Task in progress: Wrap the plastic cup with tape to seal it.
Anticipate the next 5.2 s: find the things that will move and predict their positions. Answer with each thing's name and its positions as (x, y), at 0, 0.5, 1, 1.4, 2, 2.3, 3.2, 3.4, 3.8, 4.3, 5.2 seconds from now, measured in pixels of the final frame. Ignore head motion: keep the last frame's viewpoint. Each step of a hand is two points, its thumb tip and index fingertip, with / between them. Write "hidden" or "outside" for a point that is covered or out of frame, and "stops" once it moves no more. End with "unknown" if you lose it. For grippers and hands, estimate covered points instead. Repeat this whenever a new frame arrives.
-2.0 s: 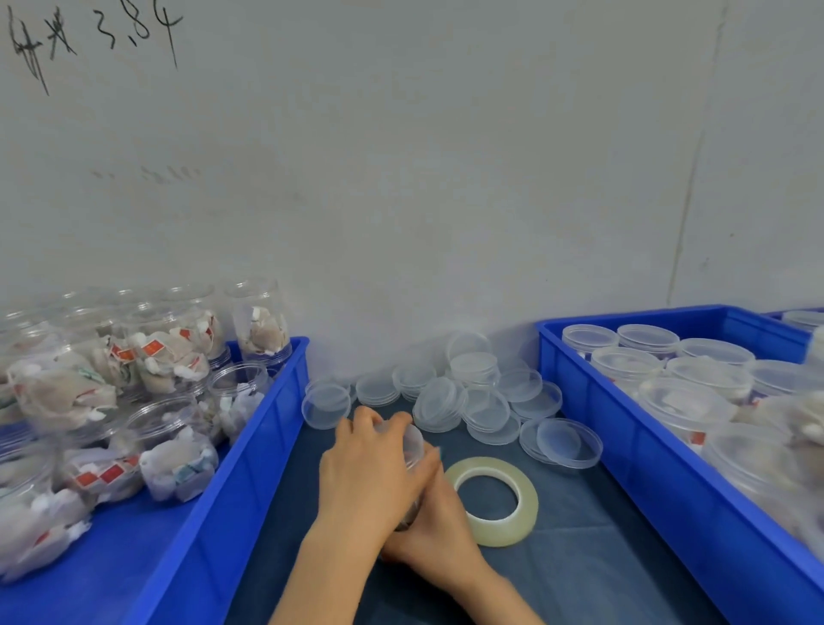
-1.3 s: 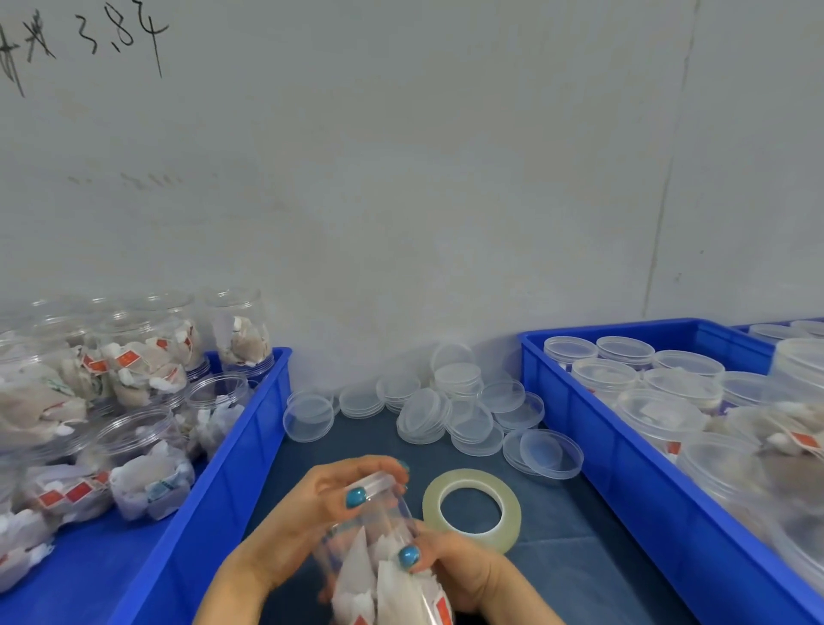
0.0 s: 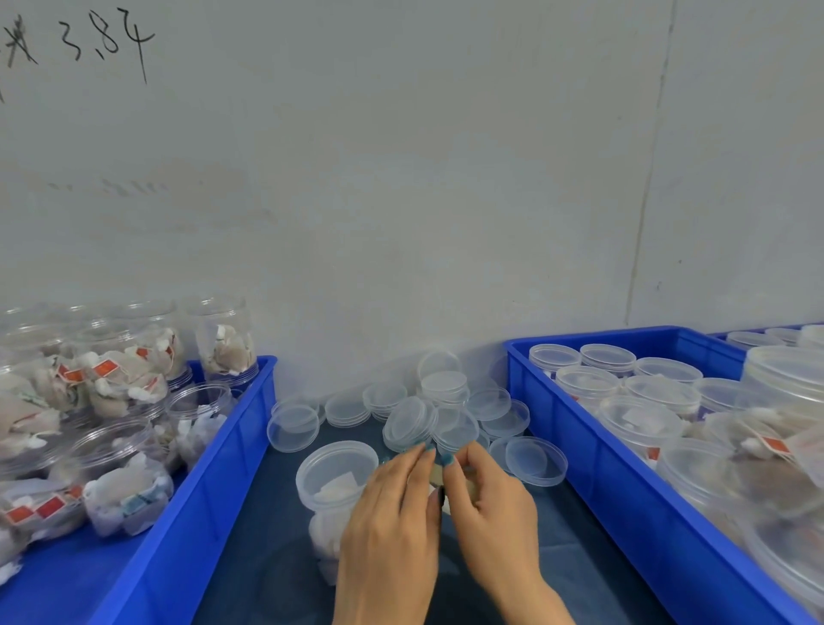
clear plastic cup filled with tea bags: (337, 518) (337, 518) (337, 518) (337, 518) (337, 518) (337, 518) (342, 528) (337, 530) (336, 534) (329, 556) (324, 571)
translucent round plastic lid: (337, 473) (337, 473) (337, 473) (337, 473) (337, 473) (337, 473) (342, 478) (340, 479) (342, 480) (342, 475) (357, 490)
roll of yellowish clear tape: (451, 483) (430, 468) (454, 452) (452, 455) (453, 459) (448, 460) (427, 462) (424, 466) (420, 472) (416, 468) (427, 557)
left hand: (429, 486)/(429, 461) (413, 481)/(420, 461) (442, 501)/(434, 477) (394, 496)/(391, 491) (292, 537)/(288, 547) (289, 519)/(288, 525) (339, 511)/(330, 463) (321, 491)/(342, 465) (389, 522)/(332, 452) (350, 486)/(342, 470) unknown
right hand: (446, 462)/(451, 487) (436, 515)/(422, 475) (430, 492)/(427, 429) (416, 480)/(446, 459) (414, 478)/(443, 484) (407, 476)/(437, 480) (404, 470)/(415, 477) (401, 477)/(411, 479) (398, 476)/(408, 478) (404, 467)/(406, 463) (380, 507)/(361, 469)

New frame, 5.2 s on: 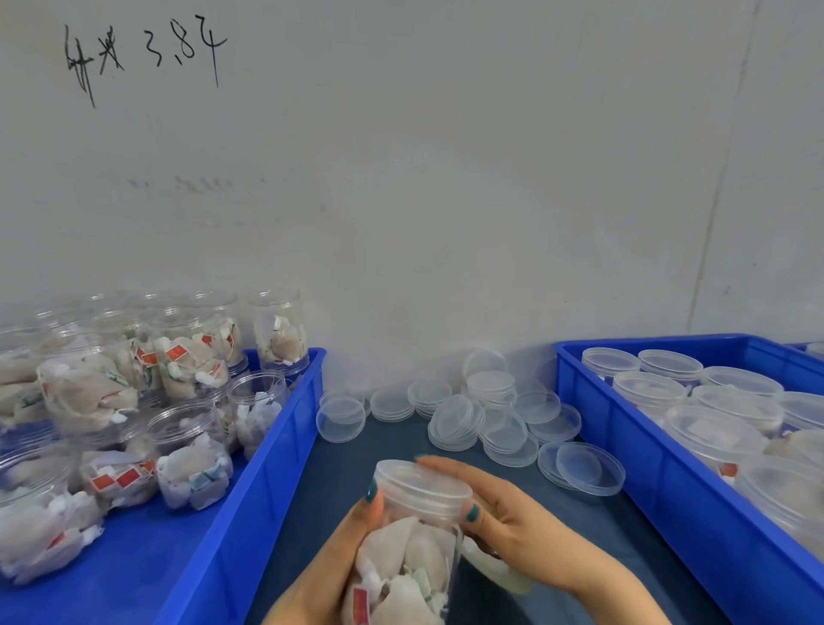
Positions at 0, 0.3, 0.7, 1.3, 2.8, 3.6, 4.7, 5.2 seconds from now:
clear plastic cup filled with tea bags: (406, 561) (410, 544) (415, 544) (400, 542) (404, 533) (408, 573) (415, 577) (410, 571)
translucent round plastic lid: (422, 483) (426, 466) (423, 478) (410, 476) (423, 473) (409, 506) (417, 508) (409, 506)
roll of yellowish clear tape: (494, 557) (482, 493) (480, 499) (479, 499) (481, 502) (470, 520) (469, 512) (477, 484)
right hand: (445, 502)/(417, 463) (451, 481)/(428, 445) (445, 488)/(432, 445) (437, 499)/(425, 463) (439, 503)/(424, 452) (414, 552)/(408, 470) (431, 528)/(420, 462) (441, 508)/(424, 463)

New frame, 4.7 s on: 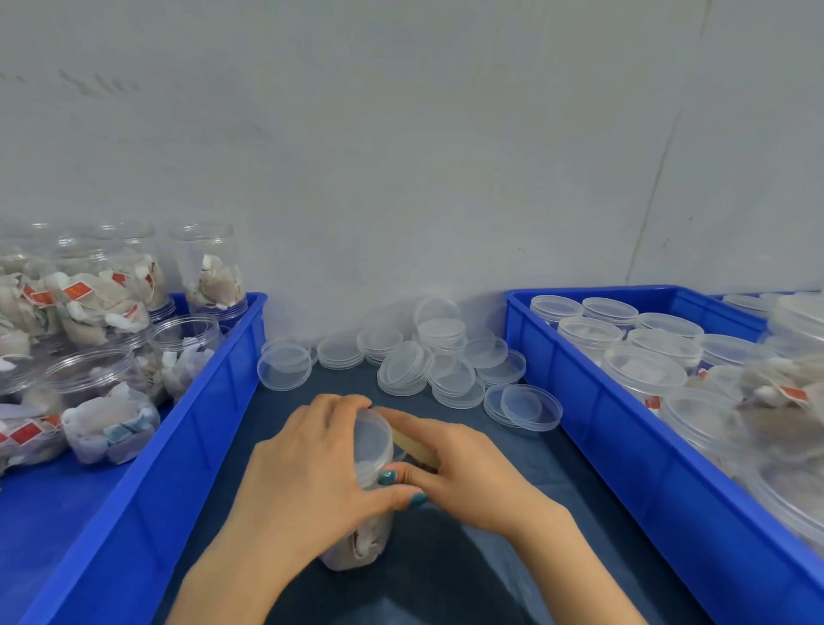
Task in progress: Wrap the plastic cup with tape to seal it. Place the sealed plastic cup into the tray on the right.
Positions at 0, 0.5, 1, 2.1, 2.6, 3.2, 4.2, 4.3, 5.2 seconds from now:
clear plastic cup filled with tea bags: (357, 513) (353, 507) (346, 503) (358, 498) (354, 496) (349, 508) (579, 310) (669, 291) hidden
translucent round plastic lid: (360, 446) (353, 444) (348, 441) (361, 434) (359, 429) (360, 433) (581, 272) (679, 247) hidden
roll of yellowish clear tape: (415, 447) (423, 422) (429, 420) (430, 406) (419, 383) (431, 456) (423, 465) stops
left hand: (425, 499)/(376, 386) (391, 479)/(379, 404) (370, 486)/(383, 402) (399, 474)/(379, 412) (398, 467)/(380, 417) (404, 451)/(375, 416) (412, 455)/(427, 438) (410, 486)/(434, 474) outside
right hand: (376, 466)/(365, 402) (387, 446)/(370, 404) (391, 447)/(383, 417) (398, 432)/(388, 405) (405, 400)/(404, 388) (395, 479)/(394, 456) (525, 306)/(637, 260) (604, 279)/(732, 253) (43, 553)/outside

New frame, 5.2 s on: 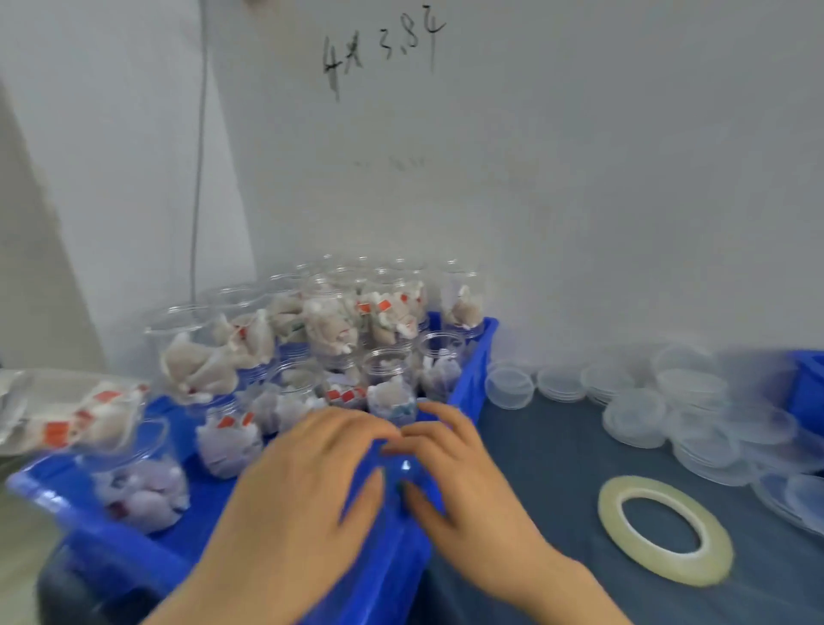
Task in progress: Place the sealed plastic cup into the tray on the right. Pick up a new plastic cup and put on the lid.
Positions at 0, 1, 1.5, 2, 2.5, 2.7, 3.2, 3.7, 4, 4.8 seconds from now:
clear plastic cup filled with tea bags: (71, 412) (61, 407) (410, 412) (546, 500) (577, 488) (598, 493) (600, 495) (600, 502) (602, 512) (611, 513)
translucent round plastic lid: (809, 503) (809, 503) (809, 503) (809, 503) (809, 503) outside (803, 438) (601, 460) (596, 463) (628, 462)
left hand: (367, 474)/(387, 442) (93, 416)/(95, 391) (459, 468)/(463, 445) (617, 569)/(575, 444) (623, 533)/(562, 420) (640, 542)/(580, 429) (649, 549)/(585, 435) (631, 528)/(587, 440) (650, 502)/(619, 449) (662, 472)/(630, 424)
right hand: (398, 479)/(378, 447) (168, 475)/(187, 371) unknown

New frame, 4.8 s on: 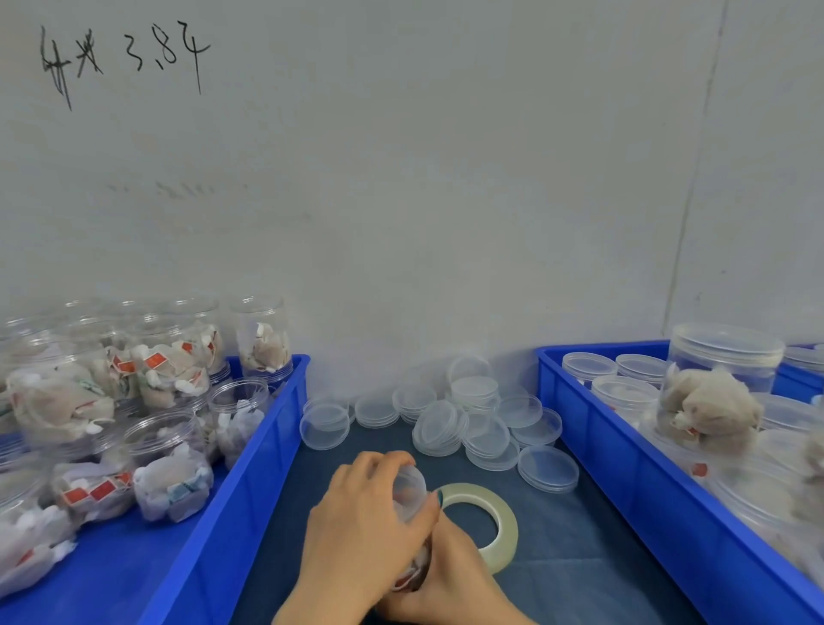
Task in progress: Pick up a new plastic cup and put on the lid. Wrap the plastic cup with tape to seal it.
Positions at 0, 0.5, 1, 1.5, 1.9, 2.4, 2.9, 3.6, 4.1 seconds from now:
roll of yellowish clear tape: (471, 527) (471, 527) (468, 532) (471, 489) (466, 478) (474, 463) (493, 457) (468, 447) (453, 459)
clear plastic cup filled with tea bags: (406, 541) (412, 573) (380, 551) hidden hidden hidden (379, 527) (379, 527) (380, 518)
translucent round plastic lid: (400, 492) (389, 484) (374, 486) (370, 482) (370, 482) (370, 482) (370, 482) (370, 482) (375, 474)
left hand: (439, 487)/(415, 445) (429, 469)/(436, 460) (410, 488)/(409, 454) (437, 486)/(433, 453) (446, 463)/(439, 440) (431, 473)/(423, 482) (338, 517)/(336, 524) (330, 490)/(333, 494) (329, 470)/(342, 466)
right hand: (364, 570)/(380, 508) (399, 573)/(372, 541) (467, 602)/(444, 524) (486, 498)/(483, 498) (478, 503)/(473, 498) (457, 492)/(471, 484) (464, 477)/(493, 494) (433, 470)/(461, 474) (424, 476)/(440, 466)

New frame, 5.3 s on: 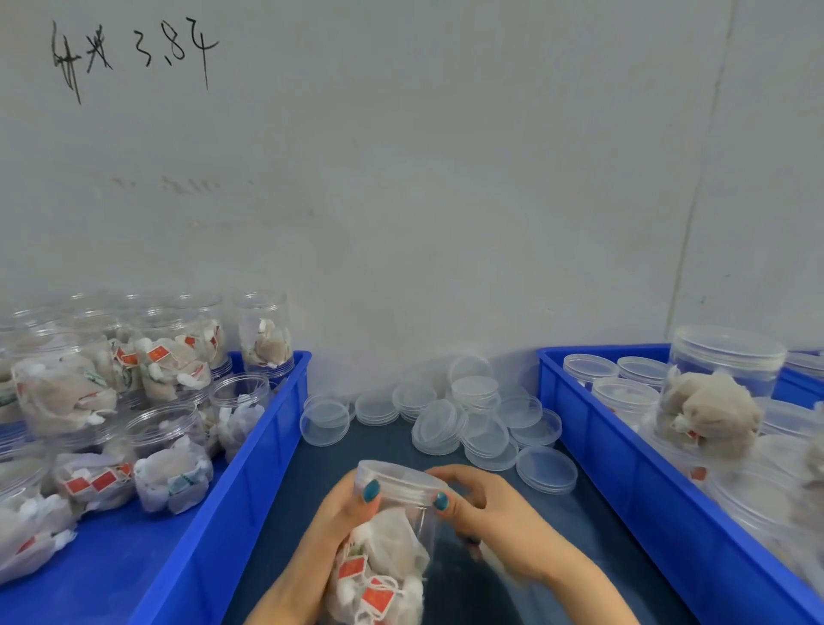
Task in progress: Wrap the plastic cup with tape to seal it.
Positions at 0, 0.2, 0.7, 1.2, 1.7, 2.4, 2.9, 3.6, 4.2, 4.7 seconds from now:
roll of yellowish clear tape: (483, 541) (494, 529) (477, 496) (459, 501) (472, 518) (446, 504) (445, 487) (458, 500) (464, 499) (457, 504)
clear plastic cup filled with tea bags: (384, 557) (391, 559) (416, 537) (386, 539) (384, 540) (382, 541) (376, 559) (389, 544) (398, 563) (394, 558)
translucent round plastic lid: (400, 482) (417, 489) (430, 474) (404, 471) (396, 474) (383, 478) (382, 482) (394, 482) (396, 490) (393, 500)
right hand: (427, 489)/(415, 479) (427, 506)/(410, 488) (428, 499)/(423, 461) (434, 494)/(421, 474) (434, 521)/(408, 497) (434, 498)/(414, 471) (431, 484)/(413, 449) (412, 515)/(411, 446) (436, 506)/(420, 453) (418, 529)/(407, 463)

